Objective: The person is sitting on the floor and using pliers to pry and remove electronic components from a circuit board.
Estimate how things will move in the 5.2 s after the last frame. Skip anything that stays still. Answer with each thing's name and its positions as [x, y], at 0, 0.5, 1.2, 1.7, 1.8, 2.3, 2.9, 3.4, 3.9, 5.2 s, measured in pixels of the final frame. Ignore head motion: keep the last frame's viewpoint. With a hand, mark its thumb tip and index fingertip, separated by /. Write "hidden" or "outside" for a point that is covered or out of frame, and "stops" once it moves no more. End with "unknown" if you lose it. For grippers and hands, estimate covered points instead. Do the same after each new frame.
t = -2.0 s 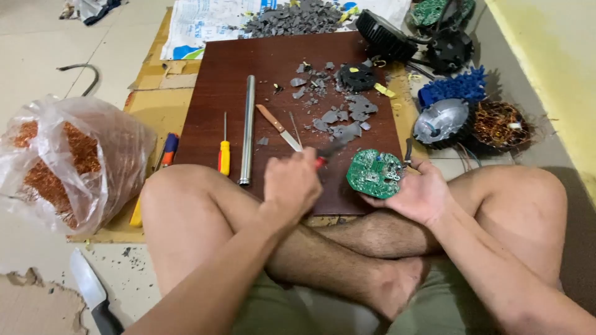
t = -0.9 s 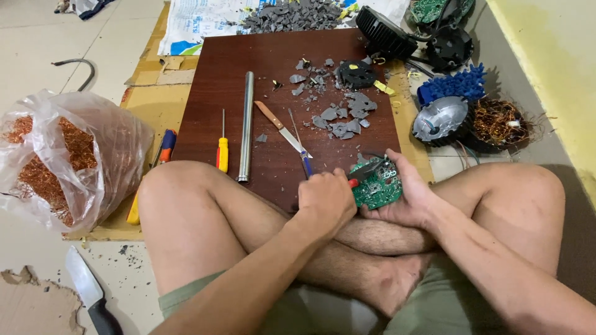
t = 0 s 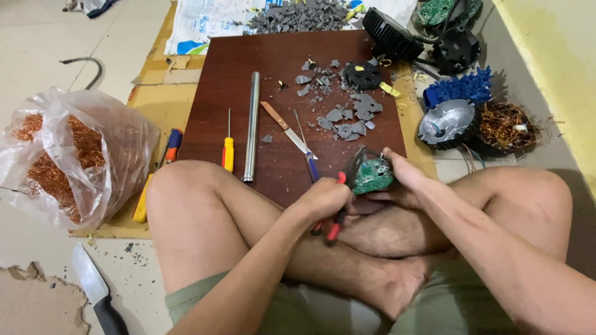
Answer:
green circuit board: [372, 176] [370, 170] [370, 170] [360, 174] [360, 175] [358, 183] stops
red and black pliers: [337, 207] [356, 183] [334, 174] [301, 163] [287, 151] [269, 165] stops
blue-handled screwdriver: [308, 154] [308, 154] [308, 154] [308, 154] [308, 154] [308, 143] [338, 201] [344, 215] [336, 216] [336, 202]
left hand: [349, 208]/[352, 206] [356, 200]/[353, 197] [322, 189]/[318, 182] [298, 173]/[284, 164] [287, 161]/[274, 159] [304, 163]/[303, 158] [331, 206]/[334, 202] [332, 208]/[340, 202] [327, 208]/[333, 203] [347, 224]/[342, 202]
right hand: [384, 147]/[382, 159] [393, 152]/[388, 148] [443, 119]/[442, 112] [367, 189]/[368, 156] [379, 192]/[368, 168] [363, 198]/[360, 165] [363, 200]/[362, 170] [362, 201]/[358, 174] [364, 201]/[359, 172] [361, 196]/[358, 172]

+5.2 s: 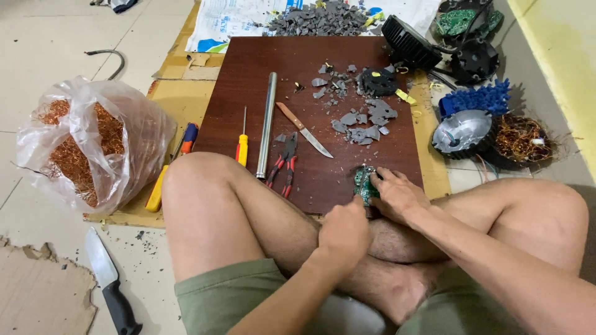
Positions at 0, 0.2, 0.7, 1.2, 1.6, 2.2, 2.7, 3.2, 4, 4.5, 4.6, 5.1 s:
green circuit board: [368, 185] [368, 184] [367, 183] [368, 188] [365, 189] [364, 190] [365, 192] [361, 185] [368, 185] [381, 187] [388, 179] [392, 183]
red and black pliers: [284, 164] [284, 164] [284, 164] [284, 164] [284, 164] [284, 164] [284, 164] [284, 164] [284, 164] [290, 150] [289, 149] [329, 158]
blue-handled screwdriver: [358, 197] hidden hidden hidden [347, 184] [344, 189] [336, 186] hidden hidden [367, 149] stops
left hand: [359, 225]/[355, 203] [346, 186]/[353, 189] [359, 200]/[363, 200] [349, 189]/[352, 192] [335, 190]/[341, 189] [330, 196]/[333, 191] [324, 189]/[326, 186] [350, 209]/[344, 204] [327, 171]/[328, 159] [295, 164]/[279, 157] [289, 165]/[273, 159] [321, 168]/[315, 160]
right hand: [373, 199]/[371, 176] [372, 202]/[374, 175] [372, 201]/[373, 175] [371, 203]/[367, 177] [372, 206]/[363, 177] [373, 208]/[362, 177] [373, 207]/[359, 178] [368, 205]/[359, 179] [369, 203]/[375, 164] [386, 174]/[389, 173] [396, 168]/[400, 167] [392, 174]/[398, 170]

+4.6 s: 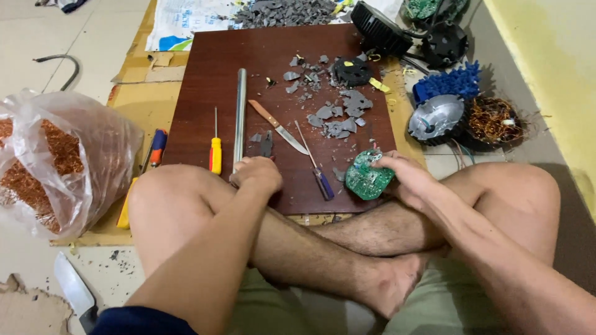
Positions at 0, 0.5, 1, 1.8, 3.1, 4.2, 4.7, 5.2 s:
green circuit board: [368, 175] [372, 178] [367, 187] [379, 177] [377, 184] [388, 177] [364, 183] [362, 187]
red and black pliers: [265, 152] [307, 158] [341, 177] [351, 199] [340, 176] [366, 201] [336, 208] [344, 221]
left hand: [267, 168]/[250, 163] [299, 170]/[292, 162] [337, 180]/[324, 166] [366, 204]/[367, 208] [334, 174]/[331, 172] [383, 185]/[378, 189] [355, 207]/[349, 205] [361, 215]/[356, 214]
right hand: [375, 163]/[380, 161] [372, 169]/[378, 163] [371, 175]/[376, 166] [403, 149]/[390, 174] [391, 153]/[385, 175] [410, 149]/[397, 173] [370, 157]/[363, 155] [370, 167]/[367, 169]

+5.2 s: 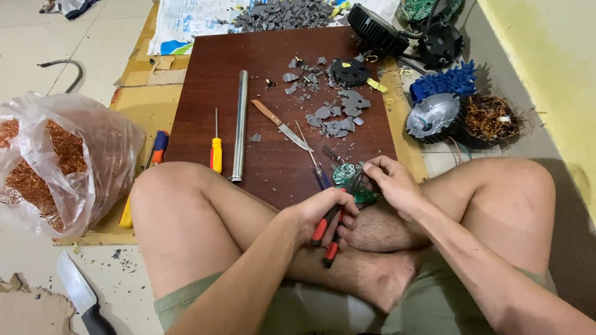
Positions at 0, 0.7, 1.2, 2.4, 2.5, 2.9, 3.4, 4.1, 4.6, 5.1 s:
red and black pliers: [337, 217] [335, 225] [332, 223] [340, 180] [338, 179] [337, 174] [337, 180] [342, 160] [342, 167] [347, 168]
small electronic component: hidden hidden hidden hidden hidden hidden hidden [351, 126] [355, 138] [360, 136]
left hand: [355, 212]/[350, 211] [351, 215]/[348, 215] [348, 212]/[343, 213] [329, 191]/[319, 167] [328, 186]/[319, 165] [333, 184]/[325, 160] [334, 181]/[329, 174] [349, 171]/[340, 171] [353, 176]/[343, 178] [350, 181]/[343, 187]
right hand: [365, 166]/[361, 168] [373, 168]/[370, 169] [347, 159]/[341, 163] [375, 160]/[374, 158] [373, 159]/[374, 158] [363, 167]/[366, 164] [361, 170]/[364, 166] [311, 212]/[313, 190] [308, 211]/[312, 195] [317, 206]/[325, 187]

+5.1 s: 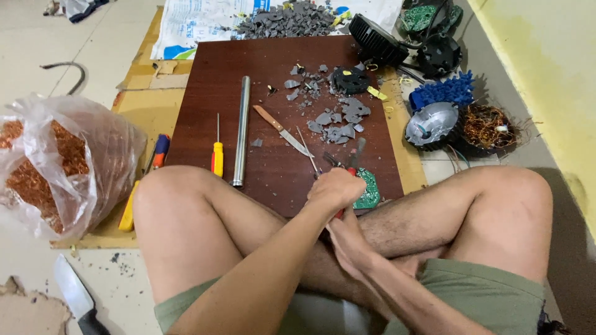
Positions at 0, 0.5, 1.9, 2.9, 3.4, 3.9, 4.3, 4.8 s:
red and black pliers: [349, 173] [333, 183] [288, 172] stops
small electronic component: [361, 142] [362, 171] [346, 196] [343, 193] [339, 188] [346, 193] [345, 193] [327, 180]
left hand: [352, 187]/[344, 192] [323, 189]/[319, 178] [344, 201]/[344, 191] [339, 197]/[339, 194] [332, 185]/[333, 187] [342, 193]/[341, 185] [339, 191]/[341, 190] [319, 177]/[321, 174]
right hand: [318, 211]/[326, 192] [366, 160]/[358, 175] [349, 196]/[346, 189] [348, 191]/[347, 197] [356, 184]/[355, 187] [346, 187]/[345, 193] [348, 192]/[345, 199] [375, 166]/[374, 166]

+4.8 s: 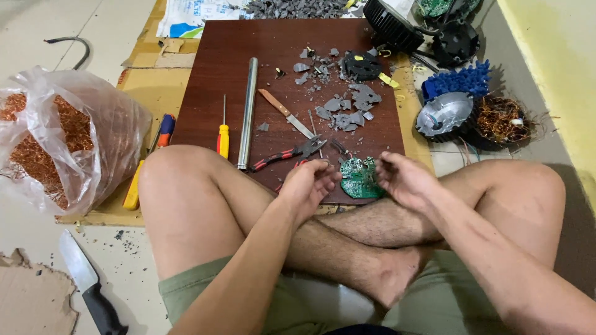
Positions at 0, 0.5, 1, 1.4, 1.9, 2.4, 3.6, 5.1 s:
small electronic component: [333, 168] [337, 170] [331, 168] [338, 169] [345, 180] [343, 184] [348, 175] [351, 177]
left hand: [325, 165]/[328, 161] [327, 167]/[332, 169] [322, 166]/[327, 167] [333, 170]/[334, 164] [342, 181]/[342, 175] [341, 181]/[342, 183] [344, 176]/[343, 169] [348, 175]/[346, 180]
right hand: [384, 156]/[383, 156] [482, 110]/[477, 110] [534, 103]/[540, 107] [430, 121]/[431, 118] [348, 185]/[347, 183] [349, 187]/[349, 187] [352, 176]/[350, 176] [352, 178]/[349, 182]

